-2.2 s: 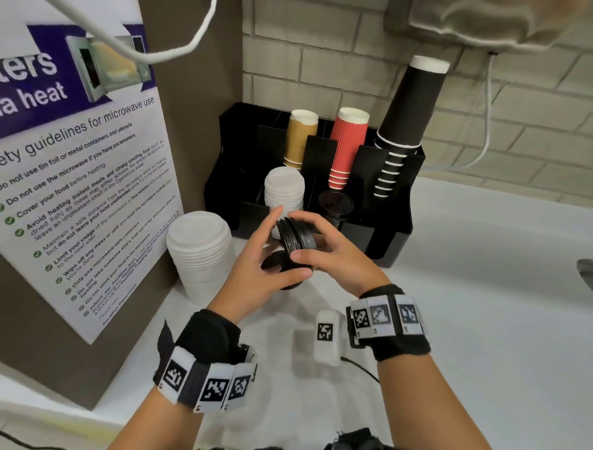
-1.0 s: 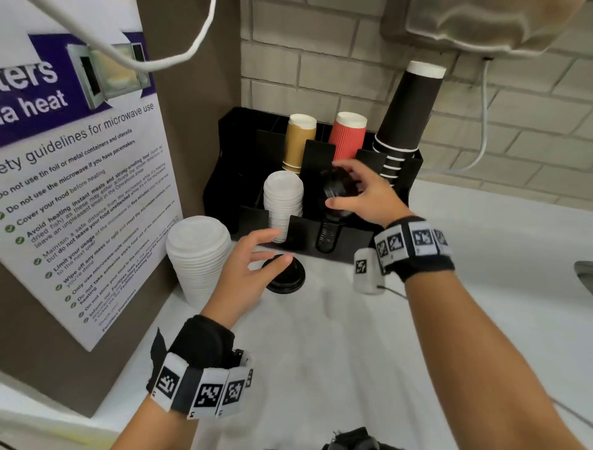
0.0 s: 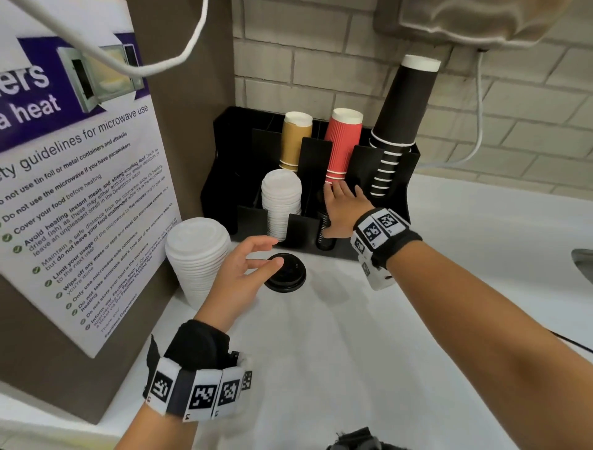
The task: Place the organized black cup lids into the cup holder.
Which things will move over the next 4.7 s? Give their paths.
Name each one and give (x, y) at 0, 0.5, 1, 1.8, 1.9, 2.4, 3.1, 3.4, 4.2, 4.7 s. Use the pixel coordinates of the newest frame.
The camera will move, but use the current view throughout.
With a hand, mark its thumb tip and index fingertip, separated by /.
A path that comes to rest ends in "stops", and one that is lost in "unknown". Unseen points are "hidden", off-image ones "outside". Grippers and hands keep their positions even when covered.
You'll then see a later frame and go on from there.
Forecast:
single black cup lid: (285, 272) (273, 276) (299, 212) (331, 194) (330, 197) (336, 197) stops
large stack of white lids: (198, 258) (198, 258) (198, 258) (215, 265) (216, 264) (220, 260) (330, 263) (334, 260) (335, 271) (335, 271)
left hand: (280, 258)/(278, 239) (270, 254)/(271, 239) (275, 244)/(275, 227) (191, 244)/(195, 231) (195, 245)/(195, 232) (214, 240)/(193, 222) (326, 241)/(323, 224) (319, 229)/(310, 212) (293, 241)/(288, 220) (343, 247)/(308, 177)
right hand: (323, 232)/(328, 183) (270, 296)/(264, 263) (295, 239)/(293, 206) (322, 210)/(326, 184) (321, 213)/(325, 187) (237, 273)/(231, 224) (331, 274)/(345, 230) (333, 278)/(350, 217) (327, 246)/(315, 203) (326, 231)/(315, 180)

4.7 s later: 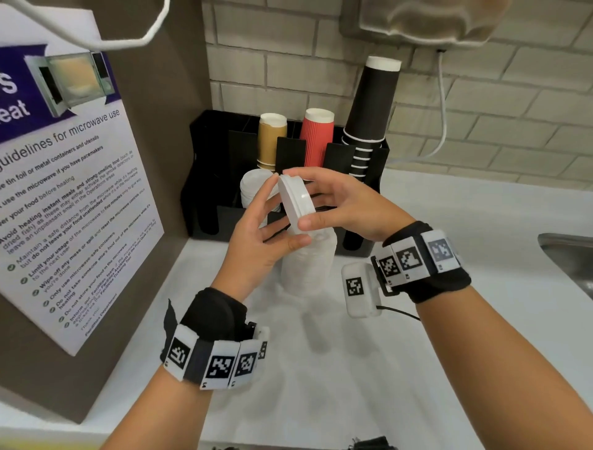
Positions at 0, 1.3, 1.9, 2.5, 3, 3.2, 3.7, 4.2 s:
small bunch of white lids: (296, 202) hidden hidden hidden hidden hidden (351, 231) hidden
small bunch of white lids: hidden hidden hidden (301, 212) (297, 209) (297, 210) (330, 177) (346, 210)
left hand: (311, 236)/(277, 173) (239, 228)/(240, 213) (243, 237)/(247, 221) (285, 238)/(261, 195) (316, 243)/(282, 181) (314, 245)/(283, 180) (294, 236)/(263, 177) (262, 223)/(256, 205)
right hand: (296, 222)/(284, 175) (348, 246)/(345, 223) (301, 256)/(294, 211) (293, 231)/(293, 191) (299, 226)/(288, 181) (301, 228)/(289, 184) (319, 196)/(323, 156) (351, 230)/(346, 198)

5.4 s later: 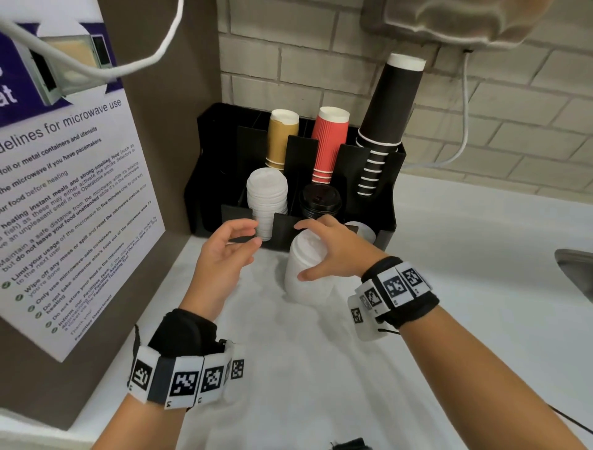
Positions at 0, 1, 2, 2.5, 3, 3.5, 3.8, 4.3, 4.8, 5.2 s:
small bunch of white lids: hidden (305, 236) (357, 213) (355, 228) (364, 229) stops
small bunch of white lids: hidden hidden hidden hidden hidden hidden (309, 242) (305, 239) (317, 232) (373, 200)
left hand: (257, 238)/(259, 223) (314, 274)/(288, 201) (250, 228)/(261, 223) (243, 226)/(255, 222) (240, 234)/(248, 225) (243, 238)/(252, 228) (255, 243)/(259, 228) (312, 274)/(292, 202) (316, 275)/(294, 202) (256, 241)/(257, 223)
right hand: (298, 276)/(295, 226) (298, 247)/(295, 206) (362, 235)/(356, 205) (359, 253)/(357, 224) (356, 222)/(347, 204) (304, 284)/(298, 231) (304, 269)/(301, 221) (299, 255)/(299, 207) (303, 252)/(311, 207) (362, 214)/(368, 182)

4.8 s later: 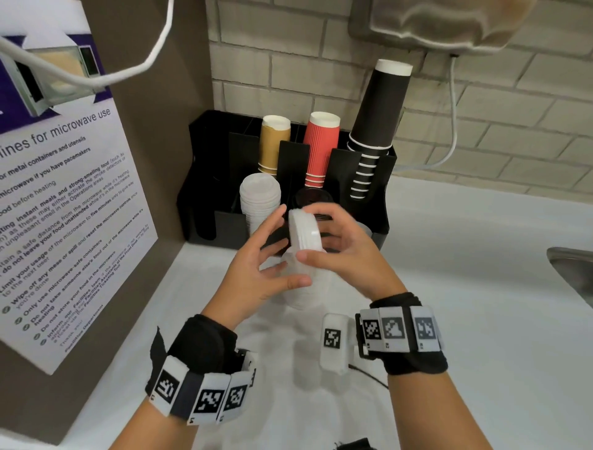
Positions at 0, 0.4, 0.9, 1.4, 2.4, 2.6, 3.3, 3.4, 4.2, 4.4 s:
small bunch of white lids: (305, 237) (364, 204) (350, 227) (348, 227) (355, 228) stops
small bunch of white lids: hidden hidden hidden hidden (299, 260) (293, 246) (294, 255) (296, 253) (307, 221) (367, 181)
left hand: (308, 280)/(285, 207) (249, 246)/(249, 229) (248, 247)/(249, 232) (250, 245)/(253, 231) (253, 252)/(256, 239) (288, 265)/(271, 221) (312, 282)/(297, 223) (314, 284)/(297, 220) (302, 279)/(275, 207) (271, 252)/(261, 221)
right hand: (295, 256)/(303, 211) (355, 217)/(360, 185) (351, 248)/(346, 215) (352, 256)/(347, 227) (299, 285)/(287, 244) (288, 269)/(283, 225) (303, 267)/(299, 223) (304, 267)/(301, 224) (303, 244)/(312, 203) (357, 187)/(377, 157)

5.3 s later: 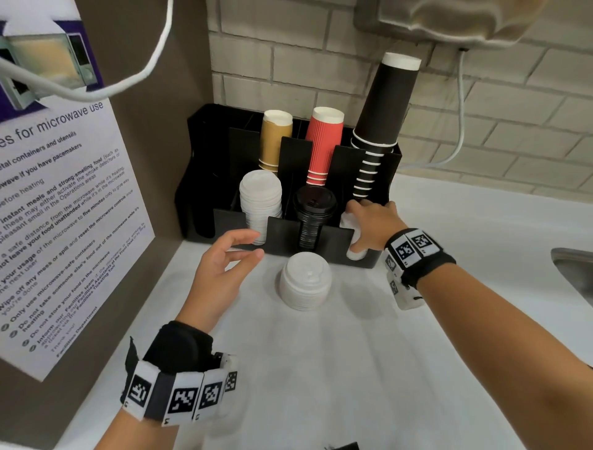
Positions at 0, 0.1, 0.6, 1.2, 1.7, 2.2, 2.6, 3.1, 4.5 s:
small bunch of white lids: hidden hidden hidden (297, 271) (288, 239) (295, 248) (350, 194) (357, 213) (361, 218)
left hand: (260, 250)/(260, 234) (259, 249)/(261, 234) (258, 247)/(260, 232) (254, 251)/(256, 237) (304, 275)/(278, 206) (308, 286)/(285, 207) (273, 251)/(269, 218) (242, 240)/(247, 230) (242, 244)/(247, 231)
right hand: (352, 250)/(350, 213) (351, 254)/(352, 218) (356, 225)/(351, 208) (297, 299)/(286, 254) (283, 261)/(282, 213) (292, 263)/(291, 217) (332, 207)/(348, 168) (360, 233)/(350, 195) (296, 305)/(285, 259)

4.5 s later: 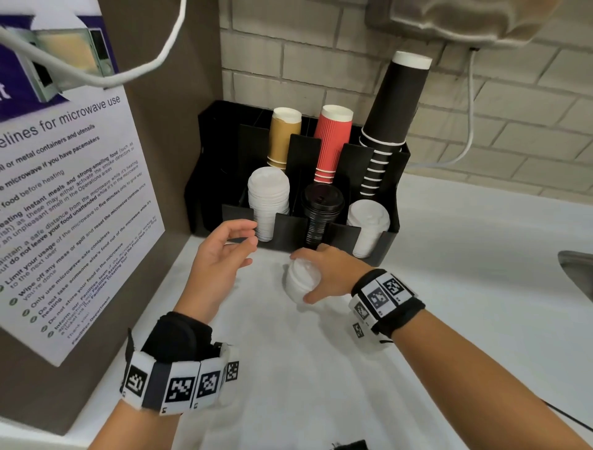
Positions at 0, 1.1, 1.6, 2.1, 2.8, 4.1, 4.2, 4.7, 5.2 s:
small bunch of white lids: (304, 274) (317, 250) (371, 194) (368, 203) (363, 213) (370, 212) stops
small bunch of white lids: hidden hidden hidden hidden hidden (301, 279) (305, 269) (312, 244) (306, 247)
left hand: (251, 239)/(257, 226) (319, 284)/(303, 208) (276, 250)/(272, 215) (258, 244)/(261, 228) (259, 241)/(263, 227) (259, 243)/(263, 228) (259, 244)/(261, 227) (319, 279)/(305, 213) (314, 284)/(300, 211)
right hand: (302, 301)/(292, 255) (308, 261)/(310, 217) (351, 210)/(364, 174) (362, 220)/(360, 184) (365, 230)/(355, 196) (303, 309)/(288, 266) (305, 296)/(291, 254) (303, 265)/(296, 217) (305, 264)/(303, 218)

